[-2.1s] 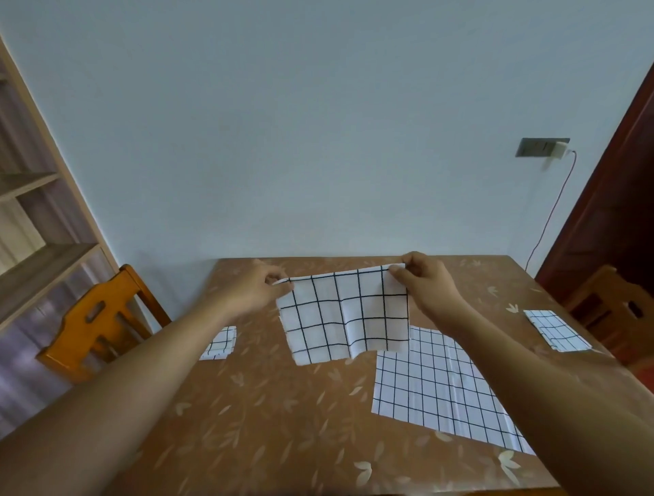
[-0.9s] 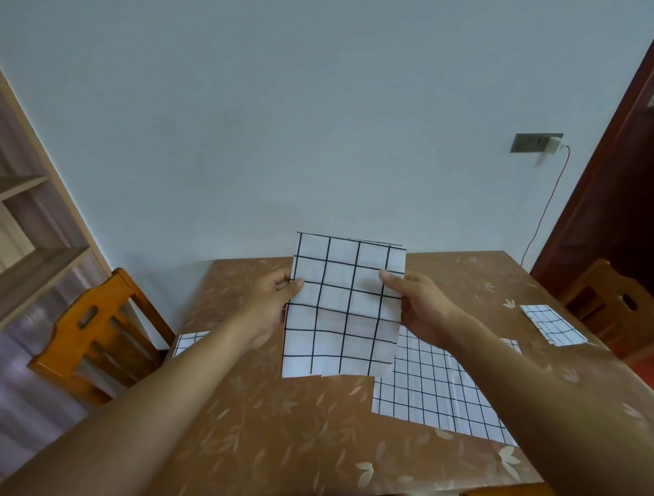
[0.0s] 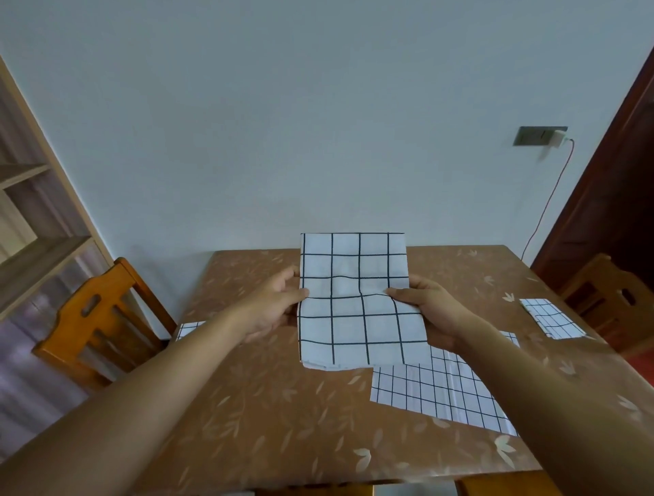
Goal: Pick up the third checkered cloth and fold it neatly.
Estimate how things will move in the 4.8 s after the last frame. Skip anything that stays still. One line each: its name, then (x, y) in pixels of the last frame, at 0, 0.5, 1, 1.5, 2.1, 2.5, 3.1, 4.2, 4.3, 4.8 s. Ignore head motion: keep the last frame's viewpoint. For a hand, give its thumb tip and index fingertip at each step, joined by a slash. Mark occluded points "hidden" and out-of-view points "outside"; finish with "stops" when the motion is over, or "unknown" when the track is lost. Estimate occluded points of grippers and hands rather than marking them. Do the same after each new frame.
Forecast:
white checkered cloth: (359, 301) (343, 321) (348, 327) (345, 314) (333, 318) (333, 317) (333, 299) (322, 335) (325, 342) (324, 385)
left hand: (309, 292)/(317, 277) (291, 285)/(303, 287) (326, 285)/(323, 268) (330, 275)/(325, 276) (323, 266)/(322, 265) (318, 256)/(322, 259) (308, 269)/(309, 264) (289, 297)/(288, 312) (290, 313)/(288, 306) (288, 398)/(292, 368)
right hand: (388, 294)/(375, 285) (402, 288)/(389, 298) (352, 292)/(344, 292) (357, 284)/(350, 279) (362, 273)/(348, 281) (354, 276)/(343, 282) (350, 280)/(335, 283) (355, 340)/(364, 306) (362, 345)/(377, 304) (362, 392)/(348, 375)

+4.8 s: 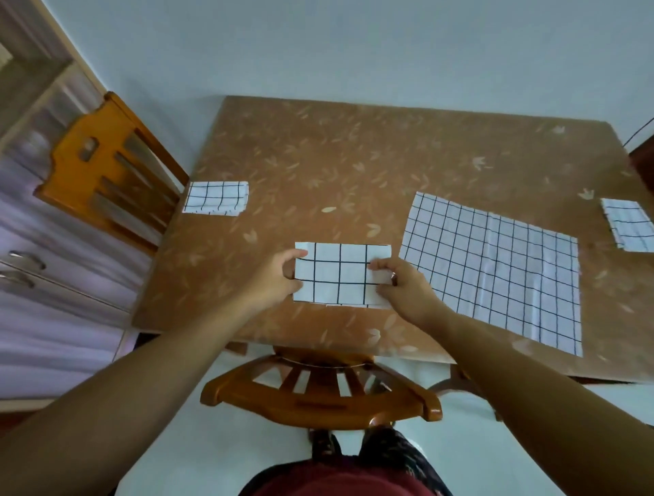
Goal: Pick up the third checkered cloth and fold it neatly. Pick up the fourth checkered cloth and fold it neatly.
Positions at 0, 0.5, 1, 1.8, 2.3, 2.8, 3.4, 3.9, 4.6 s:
white checkered cloth: (341, 274) (336, 299) (332, 300) (337, 305) stops
left hand: (299, 281)/(306, 251) (300, 310)/(306, 287) (304, 300)/(303, 282) (320, 309)/(311, 281) (316, 308)/(314, 276) (315, 298)/(313, 276) (411, 311)/(407, 289) (458, 314)/(451, 295) (444, 311)/(443, 284)
right hand: (384, 287)/(371, 267) (370, 313)/(359, 291) (357, 313)/(355, 289) (341, 317)/(344, 284) (344, 318)/(342, 281) (399, 314)/(405, 293) (526, 365)/(536, 343) (562, 357)/(563, 340) (530, 338)/(534, 300)

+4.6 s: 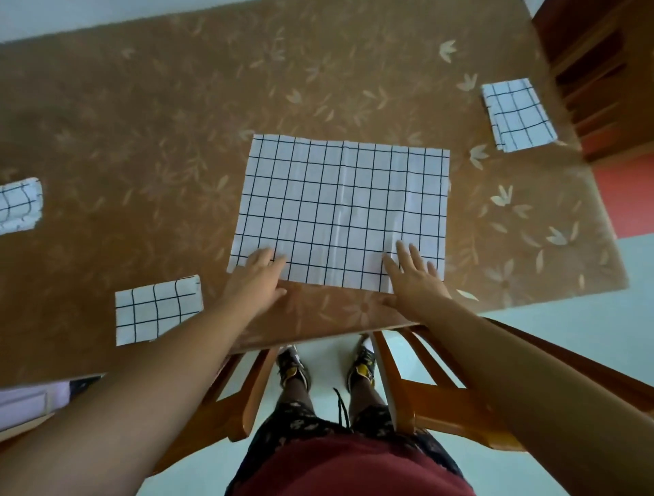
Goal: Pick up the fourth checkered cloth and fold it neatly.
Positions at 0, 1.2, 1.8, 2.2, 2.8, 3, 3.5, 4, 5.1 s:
white checkered cloth: (342, 212) (343, 206) (353, 185) (354, 151) (341, 180) (342, 234) (372, 249) (425, 225) (414, 211)
left hand: (283, 291)/(282, 256) (272, 229)/(263, 218) (234, 209)/(239, 207) (183, 133)/(178, 147) (267, 216)/(260, 243) (308, 244)/(316, 243) (355, 193)/(408, 215) (540, 170)/(587, 182) (389, 150)/(396, 175)
right hand: (380, 297)/(387, 250) (395, 220)/(411, 208) (491, 176)/(489, 170) (562, 82)/(550, 93) (382, 235)/(346, 171) (388, 231)/(343, 242) (452, 226)/(421, 218) (596, 201)/(597, 210) (652, 176)/outside

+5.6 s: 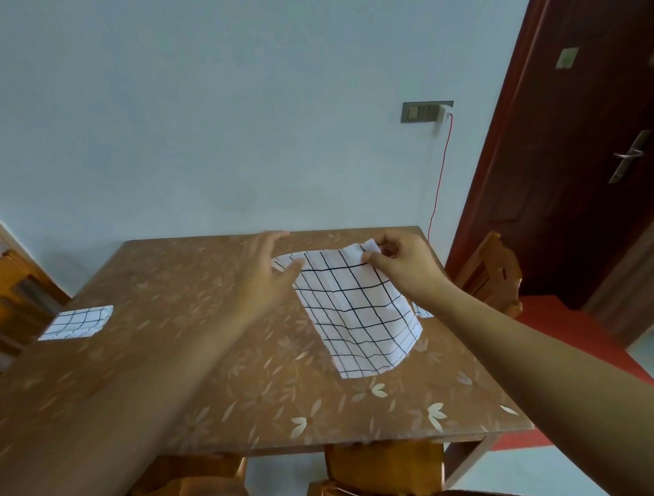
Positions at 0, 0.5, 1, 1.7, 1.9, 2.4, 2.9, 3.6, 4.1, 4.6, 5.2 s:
white checkered cloth: (356, 309) (361, 326) (331, 310) (341, 272) (356, 275) (346, 293) (349, 306) (347, 313) (357, 311) (360, 292) (352, 287)
left hand: (300, 257)/(290, 235) (339, 249)/(338, 255) (290, 225)/(291, 234) (309, 223)/(254, 181) (316, 265)/(314, 266) (296, 269)/(304, 266) (300, 275)/(301, 267) (313, 270)/(313, 276) (330, 238)/(324, 219) (329, 271)/(332, 273) (309, 280)/(322, 278)
right hand: (364, 253)/(365, 253) (375, 288)/(395, 299) (407, 319)/(420, 327) (373, 257)/(369, 254) (392, 249)/(380, 252) (402, 278)/(397, 281) (402, 278)/(396, 272) (409, 306)/(413, 306) (369, 286)/(363, 299) (385, 268)/(375, 272) (394, 285)/(379, 284)

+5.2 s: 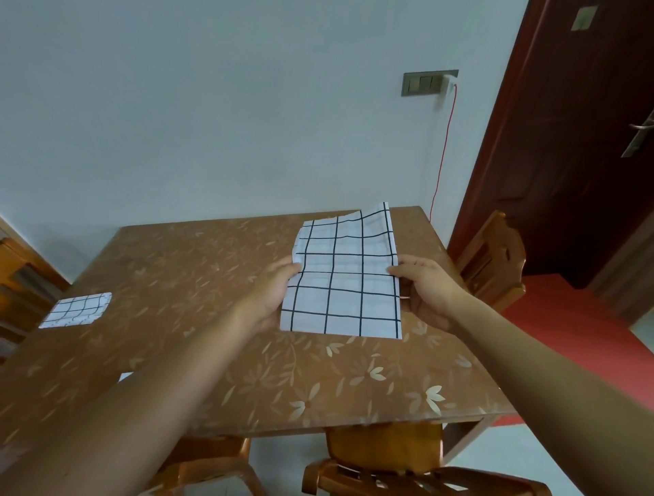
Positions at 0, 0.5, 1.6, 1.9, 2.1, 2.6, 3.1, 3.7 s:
white checkered cloth: (345, 274) (337, 300) (313, 302) (308, 328) (314, 348) (353, 362) (369, 370) (370, 374)
left hand: (300, 267)/(314, 265) (293, 266)/(313, 271) (281, 310)/(284, 294) (276, 331)/(281, 324) (281, 355)/(287, 344) (321, 376)/(327, 364) (344, 380)/(345, 372) (365, 383)/(356, 360)
right hand: (389, 272)/(374, 270) (388, 272)/(379, 278) (349, 313)/(349, 297) (346, 343)/(346, 327) (352, 360)/(348, 346) (393, 372)/(379, 361) (401, 375)/(393, 361) (383, 377)/(378, 355)

